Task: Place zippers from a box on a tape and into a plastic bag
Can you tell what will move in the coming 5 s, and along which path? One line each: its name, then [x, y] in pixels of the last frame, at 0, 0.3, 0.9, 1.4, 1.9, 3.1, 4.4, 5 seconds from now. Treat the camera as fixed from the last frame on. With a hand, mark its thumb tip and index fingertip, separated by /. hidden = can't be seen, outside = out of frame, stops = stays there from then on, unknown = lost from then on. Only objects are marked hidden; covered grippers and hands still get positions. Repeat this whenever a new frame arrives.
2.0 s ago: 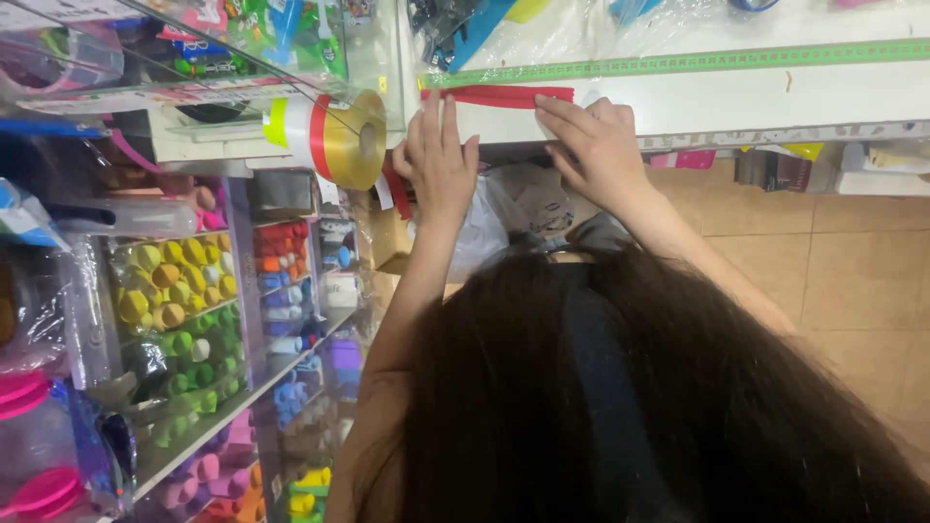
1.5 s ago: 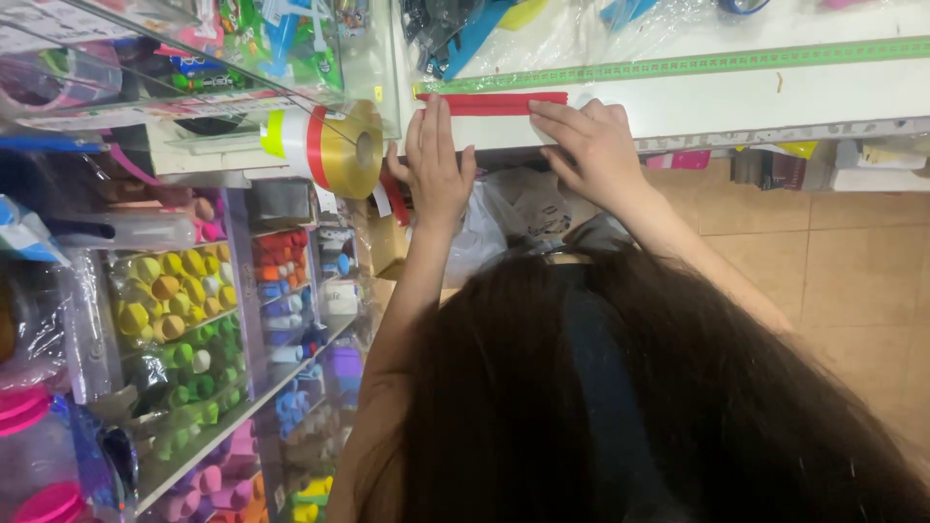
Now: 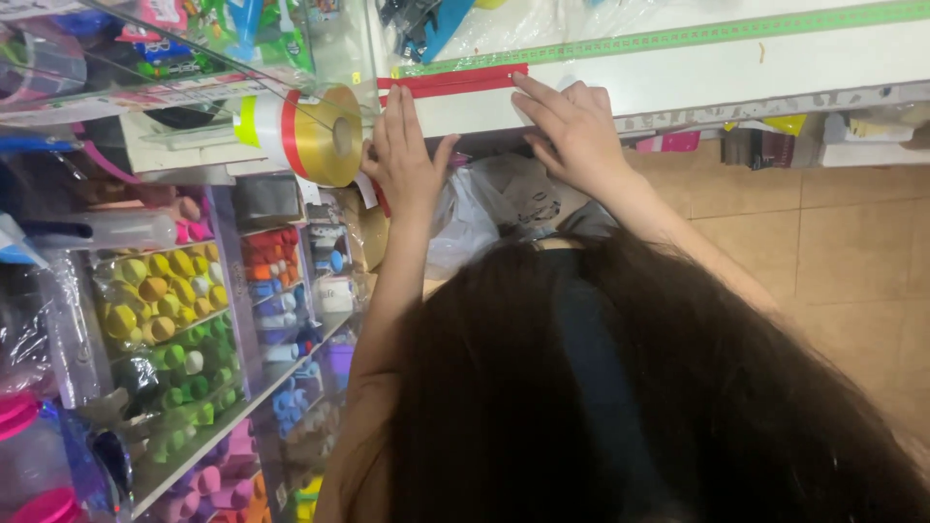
red zipper: [453, 83] [493, 126] [803, 28] outside outside hidden hidden hidden
red zipper: hidden hidden hidden hidden hidden outside [886, 46] [496, 115]
left hand: [459, 135]/[405, 92] [450, 144]/[446, 143] [739, 141]/[745, 106] [742, 99]/[749, 75] [797, 55]/[807, 32] outside [819, 3]/[835, 3] [467, 116]/[440, 88]
right hand: [529, 133]/[516, 98] [535, 133]/[536, 122] [758, 90]/[775, 74] outside outside outside outside/[925, 37] [561, 125]/[557, 125]

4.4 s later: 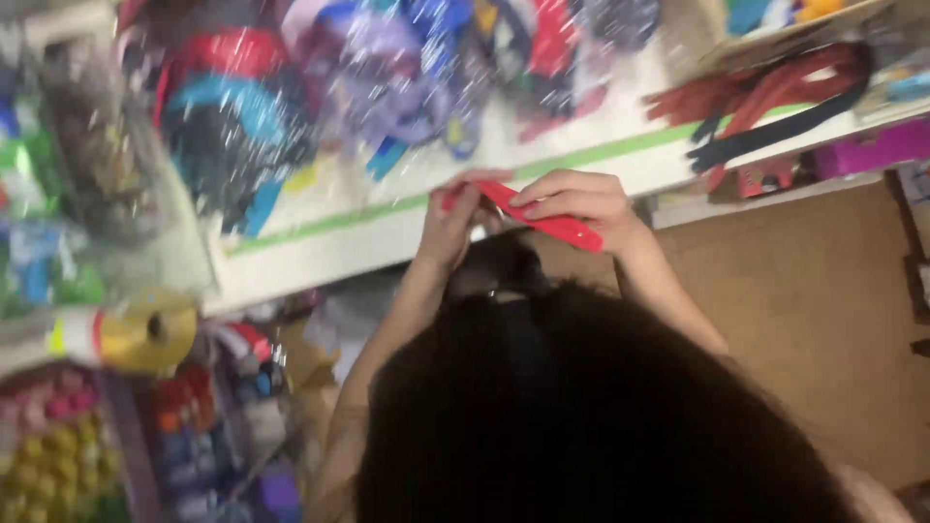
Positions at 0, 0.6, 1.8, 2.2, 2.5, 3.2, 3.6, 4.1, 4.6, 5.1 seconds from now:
red zipper: [526, 212] [299, 275] [298, 278] [310, 258] [314, 256] [316, 263] [265, 259] [257, 264] [262, 258] [312, 269]
left hand: [480, 186]/[507, 175] [276, 279]/[250, 260] [268, 284]/[206, 256] [275, 282]/[229, 257] [274, 279]/[236, 258] [271, 283]/[218, 258] [226, 291]/[183, 281] [277, 288]/[229, 269] [278, 284]/[225, 265] [276, 294]/[284, 289]
right hand: [546, 223]/[531, 212] [353, 276]/[350, 276] [349, 262]/[347, 271] [306, 279]/[307, 271] [278, 287]/[265, 279] [278, 279]/[278, 265] [275, 292]/[257, 284] [321, 276]/[294, 276] [324, 276]/[309, 263] [354, 273]/[359, 268]

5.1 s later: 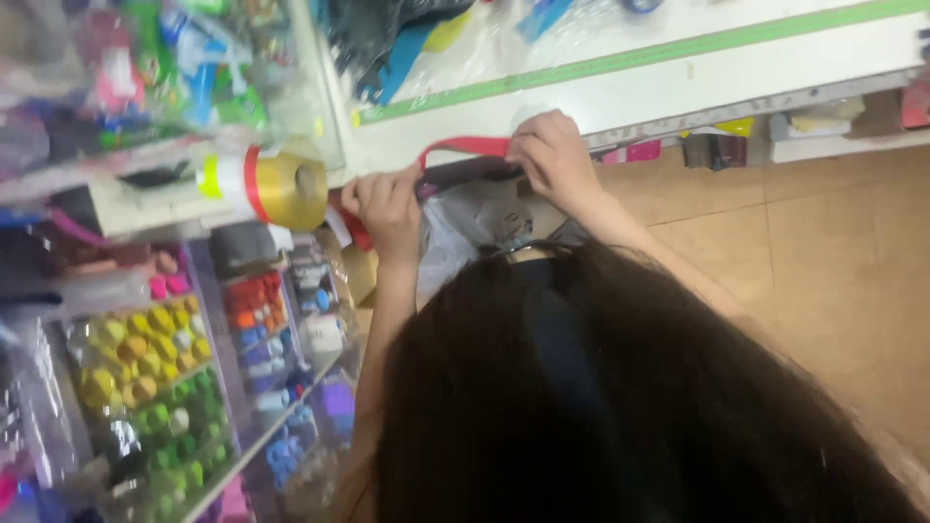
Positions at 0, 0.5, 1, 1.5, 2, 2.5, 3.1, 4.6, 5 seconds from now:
red zipper: [458, 145] [674, 63] [802, 17] outside outside hidden hidden hidden hidden
red zipper: hidden hidden hidden hidden outside outside outside [442, 124] [413, 125]
left hand: [415, 172]/[423, 168] [647, 139]/[652, 127] [731, 56]/[751, 44] [766, 76]/[790, 69] [868, 41]/[898, 30] outside outside [421, 153]/[384, 127] [418, 158]/[382, 140]
right hand: [505, 153]/[509, 149] [657, 110]/[676, 97] [796, 49]/[798, 46] outside outside outside outside [496, 125]/[489, 120] [492, 148]/[479, 132]

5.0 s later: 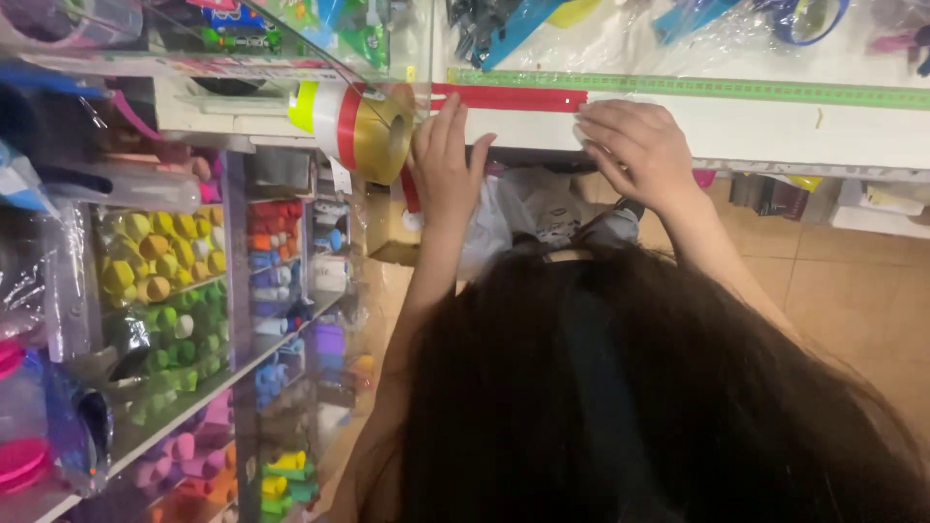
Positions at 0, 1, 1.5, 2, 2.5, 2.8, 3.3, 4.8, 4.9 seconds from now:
red zipper: [506, 99] [659, 135] outside outside outside hidden hidden hidden hidden
clear plastic bag of red, navy and mixed zippers: [901, 26] [901, 26] [901, 26] outside outside outside outside outside outside
left hand: [497, 134]/[467, 104] [606, 149]/[614, 144] [906, 117]/[888, 98] outside outside outside unknown
right hand: [584, 146]/[576, 125] [676, 158]/[678, 158] [925, 133]/outside outside outside outside unknown

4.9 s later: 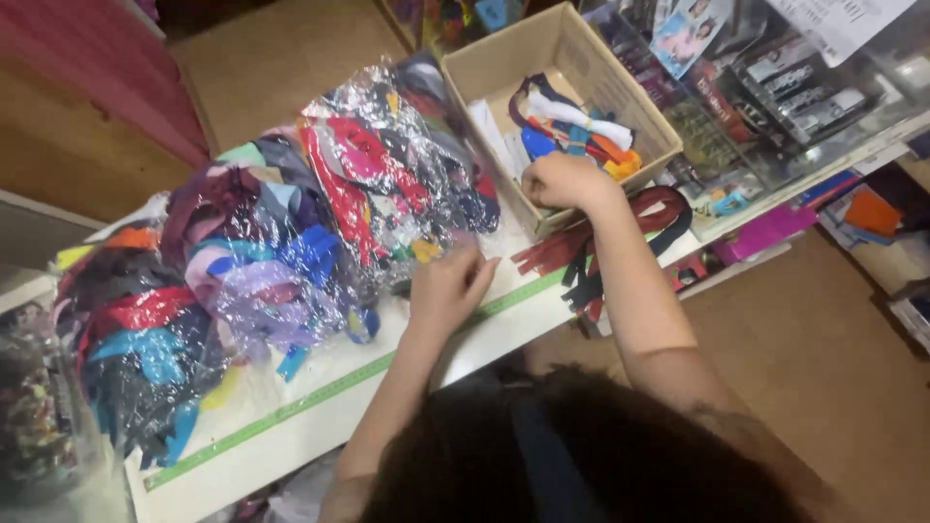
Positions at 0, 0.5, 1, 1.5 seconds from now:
white zipper: [522, 166] [534, 129] [411, 268] [254, 457]
left hand: [494, 265]/[478, 274] [485, 269]/[468, 284] [369, 313]/[364, 299] [210, 461]/[206, 459]
right hand: [535, 200]/[530, 202] [539, 140]/[544, 121] [412, 270]/[427, 264] [311, 434]/[307, 432]

